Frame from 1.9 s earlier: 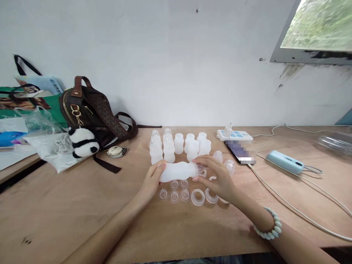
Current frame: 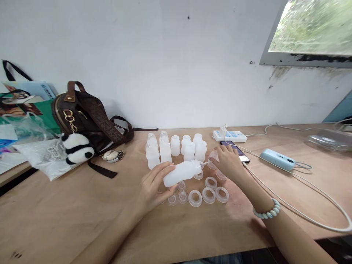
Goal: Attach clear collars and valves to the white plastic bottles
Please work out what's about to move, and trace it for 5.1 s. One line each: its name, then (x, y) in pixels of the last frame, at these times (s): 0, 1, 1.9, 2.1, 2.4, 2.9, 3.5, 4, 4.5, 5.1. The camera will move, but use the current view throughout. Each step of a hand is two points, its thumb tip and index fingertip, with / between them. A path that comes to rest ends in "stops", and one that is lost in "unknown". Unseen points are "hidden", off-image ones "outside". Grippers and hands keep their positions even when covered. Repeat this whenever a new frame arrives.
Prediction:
white plastic bottle: (180, 174) (172, 167) (176, 176) (178, 177) (177, 178) (179, 164) (177, 158) (177, 155) stops
clear collar with valve: (197, 168) (191, 159) (195, 175) (196, 175) (197, 175) (197, 163) hidden hidden hidden hidden
clear collar ring: (199, 175) (199, 175) (199, 175) (199, 175) (199, 175) (199, 175) (199, 175) (199, 175) (194, 171) (179, 178)
clear nipple valve: (171, 187) (171, 187) (171, 187) (171, 187) (171, 187) (171, 187) (171, 187) (171, 187) (172, 181) (178, 179)
clear dome cap: (214, 156) (203, 154) (202, 174) (204, 175) (204, 175) (203, 162) (179, 145) (175, 144) stops
left hand: (174, 182)/(176, 168) (169, 174)/(167, 163) (173, 177)/(173, 172) (174, 178)/(174, 173) (174, 178)/(175, 172) (165, 167)/(166, 160) (160, 164)/(161, 159) (164, 185)/(174, 177) (174, 181)/(175, 180) (181, 185)/(178, 173)
right hand: (211, 155)/(213, 153) (207, 159)/(208, 149) (192, 188)/(188, 164) (189, 187)/(188, 169) (191, 185)/(191, 171) (191, 170)/(197, 159) (175, 151)/(178, 140) (181, 148)/(183, 138) (194, 172)/(192, 171) (180, 186)/(175, 175)

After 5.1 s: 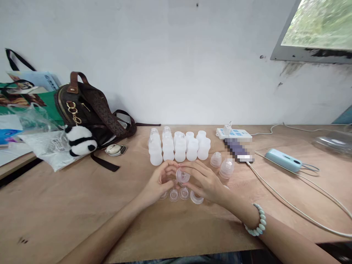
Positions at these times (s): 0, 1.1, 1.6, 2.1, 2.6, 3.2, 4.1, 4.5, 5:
white plastic bottle: (178, 136) (178, 136) (178, 136) (178, 136) (179, 127) (185, 156) (180, 153) (183, 158) (180, 160)
clear collar ring: (183, 175) (179, 179) (175, 180) (173, 171) (172, 168) (175, 176) (205, 151) (204, 153) (200, 157)
clear nipple valve: (181, 175) (183, 179) (183, 181) (180, 171) (179, 168) (182, 174) (212, 150) (209, 154) (207, 156)
left hand: (183, 181)/(181, 170) (186, 185)/(184, 177) (181, 187)/(178, 177) (180, 174)/(178, 167) (178, 170)/(177, 164) (174, 176)/(181, 169) (175, 165)/(172, 166) (173, 164)/(171, 166) (172, 163)/(172, 152)
right hand: (182, 183)/(178, 171) (184, 180)/(196, 189) (187, 179)/(198, 190) (182, 128)/(180, 124) (184, 123)/(183, 117) (196, 155)/(197, 150) (202, 156)/(205, 142) (199, 159)/(195, 150) (196, 162)/(197, 151)

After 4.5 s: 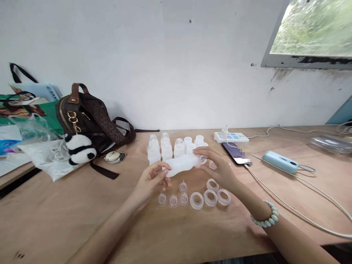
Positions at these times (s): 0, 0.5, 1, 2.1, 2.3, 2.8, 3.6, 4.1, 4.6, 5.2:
white plastic bottle: (181, 164) (178, 166) (180, 168) (179, 170) (176, 176) (177, 177) (174, 172) (172, 174) (175, 177) (176, 177)
clear collar ring: (201, 158) (197, 162) (198, 164) (197, 167) (194, 172) (194, 173) (193, 165) (192, 168) (193, 171) (194, 173)
clear nipple valve: (205, 159) (204, 161) (203, 162) (204, 165) (200, 172) (199, 169) (199, 163) (198, 166) hidden hidden
clear dome cap: (213, 164) (213, 164) (213, 164) (213, 164) (213, 164) (213, 164) (217, 144) (202, 164) (203, 169) (204, 170)
left hand: (172, 169)/(170, 172) (170, 169)/(171, 158) (175, 178)/(172, 162) (172, 172)/(172, 164) (179, 182)/(177, 171) (179, 185)/(179, 171) (174, 178)/(171, 167) (175, 181)/(172, 169) (177, 183)/(176, 172) (178, 184)/(176, 172)
right hand: (196, 164)/(193, 155) (195, 167)/(194, 156) (194, 165)/(197, 166) (194, 175)/(192, 162) (191, 180)/(189, 170) (190, 170)/(193, 177) (220, 143)/(222, 145) (205, 162)/(202, 160) (189, 185)/(190, 163) (186, 186)/(194, 157)

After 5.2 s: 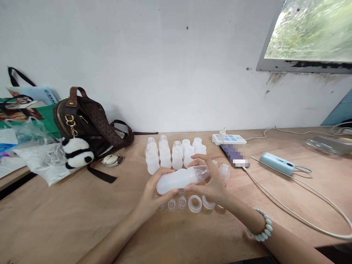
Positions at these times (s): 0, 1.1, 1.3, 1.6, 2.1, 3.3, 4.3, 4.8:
white plastic bottle: (174, 180) (176, 178) (186, 164) (183, 169) (178, 169) (173, 159) stops
clear collar ring: (192, 175) (184, 171) (195, 155) (187, 157) (183, 158) hidden hidden hidden
clear collar ring: (195, 204) (195, 204) (195, 204) (195, 204) (195, 204) (195, 204) (181, 188) (175, 181)
clear nipple valve: (181, 191) (181, 191) (181, 191) (181, 191) (181, 191) (181, 191) (181, 191) (179, 181)
clear dome cap: (201, 173) (185, 169) (199, 150) (188, 152) (182, 153) (175, 149) stops
left hand: (176, 187)/(174, 175) (180, 185)/(181, 177) (174, 178)/(175, 166) (171, 176)/(174, 168) (167, 173)/(170, 167) (174, 181)/(177, 191) (173, 182)/(174, 178) (180, 189)/(178, 177)
right hand: (184, 189)/(192, 159) (180, 182)/(182, 169) (189, 167)/(193, 159) (185, 169)/(188, 163) (184, 182)/(181, 182) (194, 210)/(195, 194) (184, 184)/(184, 188) (182, 179)/(184, 183)

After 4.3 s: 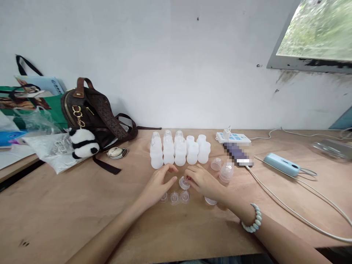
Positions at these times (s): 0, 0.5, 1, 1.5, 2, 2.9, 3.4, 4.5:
white plastic bottle: (193, 153) (193, 153) (193, 153) (193, 153) (193, 153) (182, 167) (182, 174) (176, 173)
clear collar ring: (185, 183) (180, 176) (181, 180) (180, 177) (177, 172) (183, 177) (184, 184) (194, 171)
clear nipple valve: (184, 184) (183, 176) (186, 182) (187, 178) (184, 170) (185, 175) (189, 184) hidden
left hand: (177, 176)/(178, 173) (185, 183)/(182, 171) (186, 189)/(184, 177) (185, 186)/(184, 173) (182, 176)/(179, 166) (181, 181)/(184, 169) (186, 188)/(186, 176) (176, 170)/(173, 167)
right hand: (187, 179)/(187, 183) (186, 174)/(188, 178) (190, 180)/(198, 186) (191, 177)/(198, 184) (201, 158)/(197, 156) (194, 163)/(201, 165) (184, 189)/(178, 177) (190, 169)/(191, 172)

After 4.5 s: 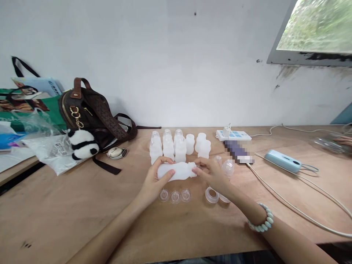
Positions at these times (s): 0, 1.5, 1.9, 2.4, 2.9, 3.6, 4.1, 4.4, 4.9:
white plastic bottle: (175, 172) (179, 181) (175, 170) (172, 168) (171, 168) (174, 175) (175, 176) (176, 176) (189, 164)
clear collar ring: (194, 170) (195, 174) (191, 166) (189, 163) (190, 162) (193, 174) (194, 176) (194, 176) (202, 157)
clear dome cap: (217, 161) (217, 161) (217, 159) (217, 158) (199, 161) (203, 174) (203, 176) (203, 177) (210, 153)
left hand: (176, 169)/(173, 166) (178, 185)/(179, 180) (173, 172)/(172, 167) (170, 168)/(168, 164) (166, 165)/(166, 164) (172, 171)/(173, 170) (173, 171)/(173, 170) (174, 172)/(174, 171) (172, 166)/(171, 159)
right hand: (190, 167)/(191, 171) (192, 168)/(192, 173) (198, 155)/(196, 157) (222, 156)/(222, 156) (201, 164)/(203, 160) (190, 187)/(187, 163) (188, 184)/(189, 172) (189, 184)/(191, 172) (198, 163)/(202, 151)

